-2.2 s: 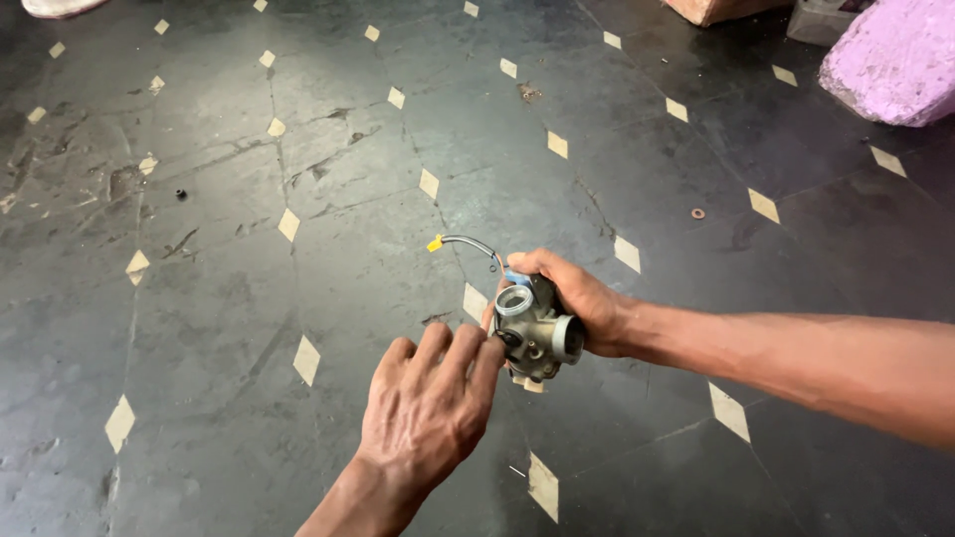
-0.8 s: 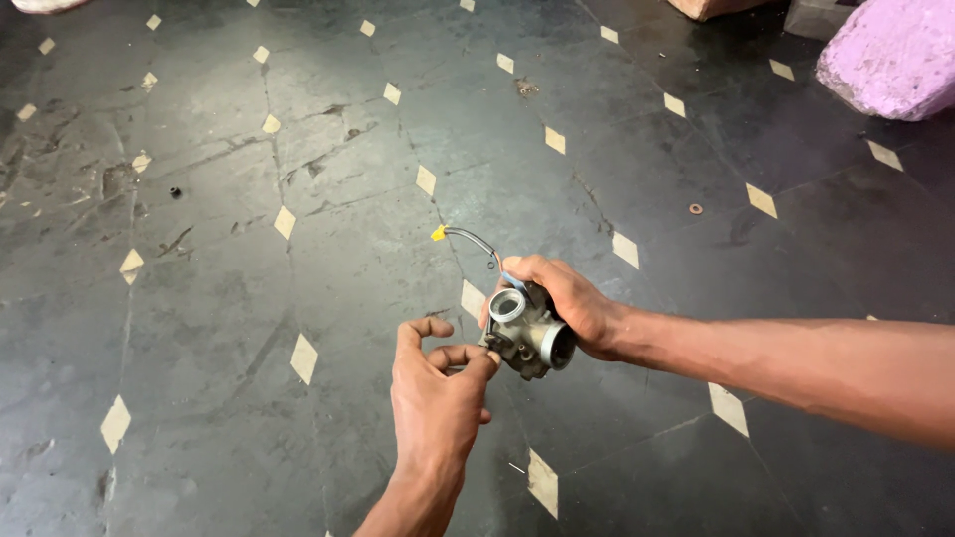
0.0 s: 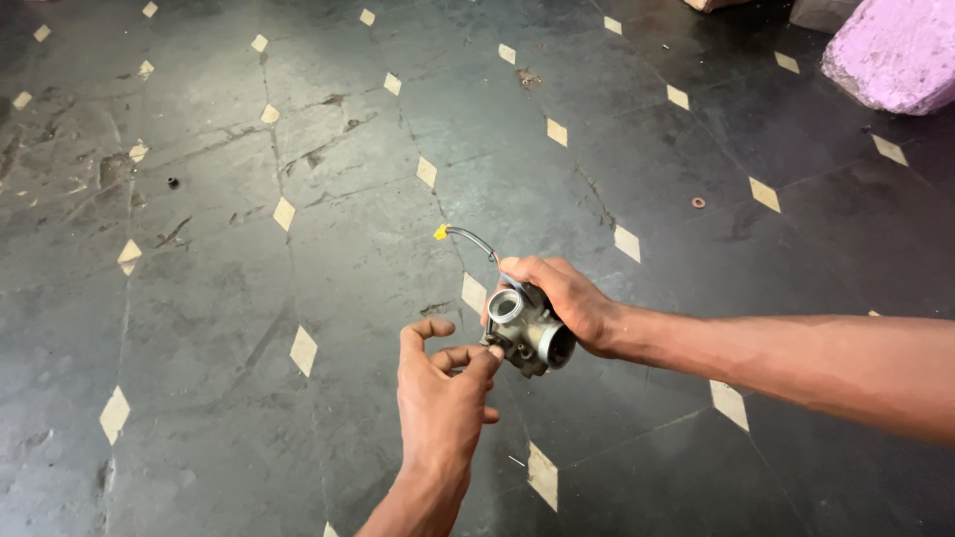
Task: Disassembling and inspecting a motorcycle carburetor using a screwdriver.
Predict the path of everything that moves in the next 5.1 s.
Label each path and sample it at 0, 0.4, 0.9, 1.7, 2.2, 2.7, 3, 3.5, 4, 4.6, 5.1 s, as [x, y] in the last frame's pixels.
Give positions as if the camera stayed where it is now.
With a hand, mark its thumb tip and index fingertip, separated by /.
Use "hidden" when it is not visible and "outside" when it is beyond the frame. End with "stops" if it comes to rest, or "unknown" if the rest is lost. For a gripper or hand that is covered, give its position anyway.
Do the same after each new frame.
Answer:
left hand: [495, 345]/[451, 327] [494, 346]/[452, 330] [489, 354]/[452, 330] [480, 358]/[451, 334] [494, 362]/[459, 334] [484, 358]/[464, 337] [495, 358]/[458, 334] [482, 356]/[460, 338] stops

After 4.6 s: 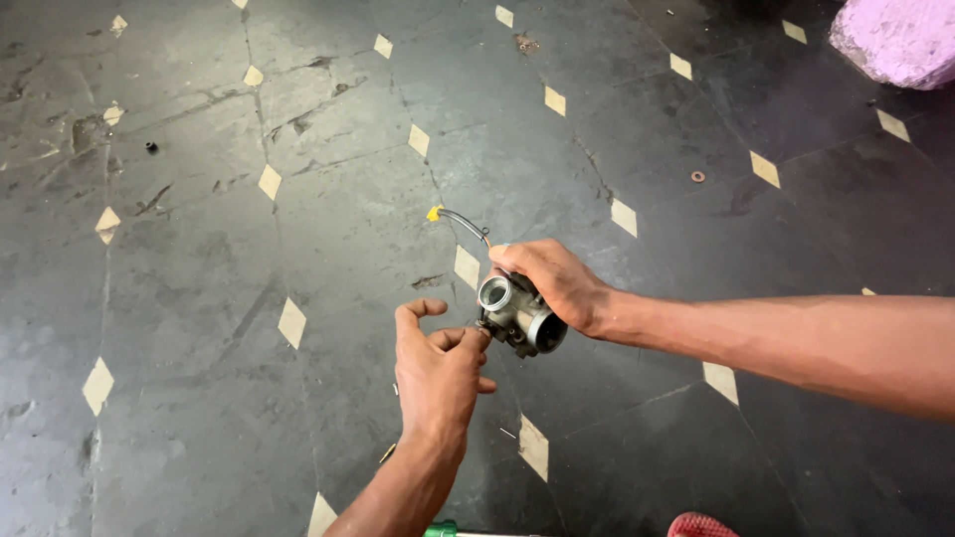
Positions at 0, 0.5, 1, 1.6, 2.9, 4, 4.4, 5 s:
metal carburetor with yellow-tipped wire: [518, 313] [522, 310] [519, 316] [522, 308] [518, 303] [523, 299] [527, 297] [529, 295]
left hand: [481, 333]/[444, 308] [477, 331]/[445, 311] [478, 334]/[446, 311] [457, 350]/[479, 339] [468, 337]/[479, 330] [483, 331]/[482, 314] [483, 329]/[489, 312] [493, 315]/[478, 299]
right hand: [498, 249]/[501, 290] [504, 245]/[496, 293] [500, 250]/[501, 294] [508, 241]/[500, 284] [511, 228]/[494, 276] [519, 225]/[493, 285] stops

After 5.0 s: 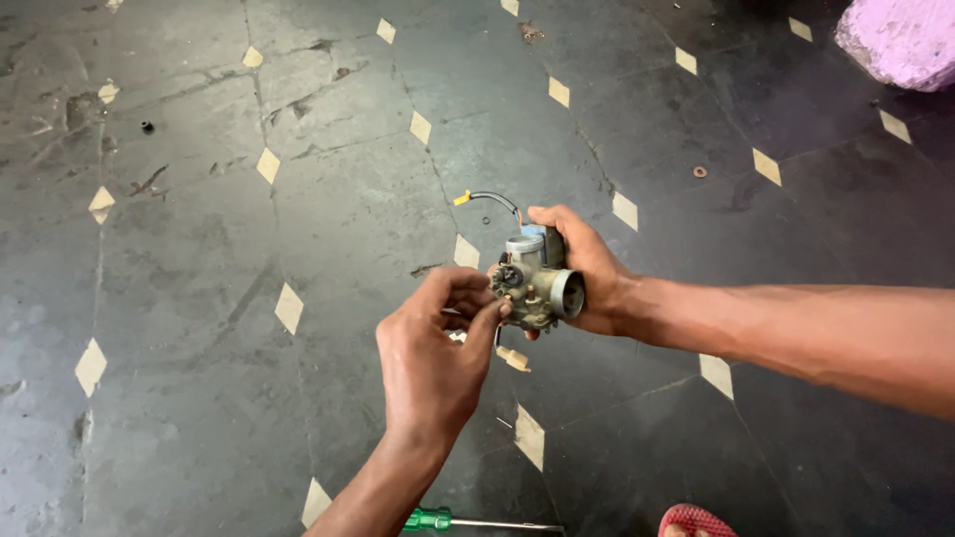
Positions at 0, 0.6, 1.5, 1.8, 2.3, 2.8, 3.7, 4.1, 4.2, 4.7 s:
left hand: [501, 299]/[486, 281] [506, 299]/[495, 285] [502, 290]/[505, 327] [506, 314]/[490, 302] [510, 305]/[491, 294] [496, 297]/[492, 322] [508, 299]/[504, 327] [505, 310]/[496, 305] stops
right hand: [535, 207]/[501, 261] [539, 202]/[506, 256] [532, 204]/[494, 273] [534, 201]/[502, 258] [533, 198]/[508, 247] [532, 195]/[491, 265] [533, 192]/[509, 246] [530, 201]/[500, 262] [530, 199]/[504, 257] [532, 190]/[511, 242]

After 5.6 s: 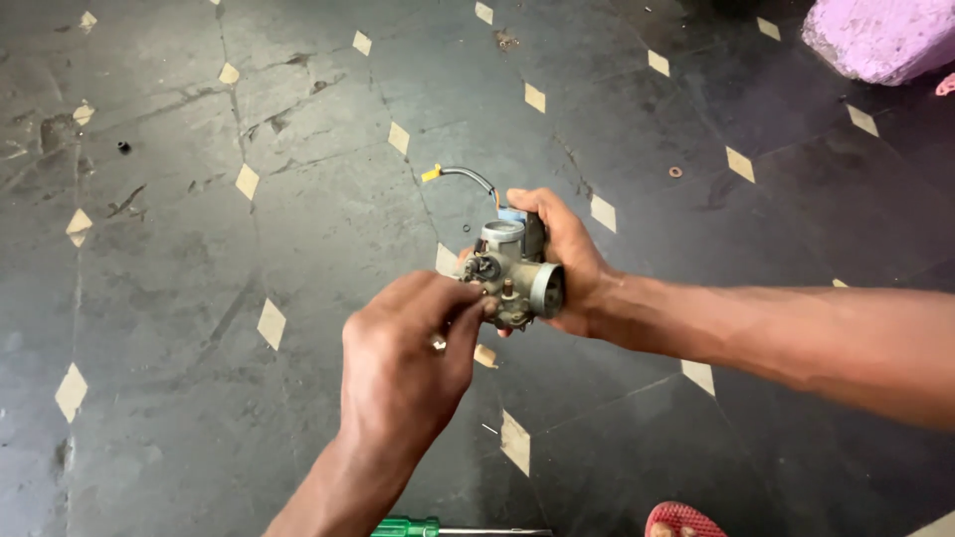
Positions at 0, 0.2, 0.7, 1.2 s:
metal carburetor with yellow-tipped wire: [512, 274] [511, 264] [516, 244] [507, 230]
left hand: [482, 304]/[477, 296] [477, 278]/[474, 277] [478, 247]/[482, 229] [471, 215]/[452, 198]
right hand: [517, 188]/[481, 243] [521, 180]/[475, 243] [542, 165]/[498, 208] [536, 154]/[488, 193]

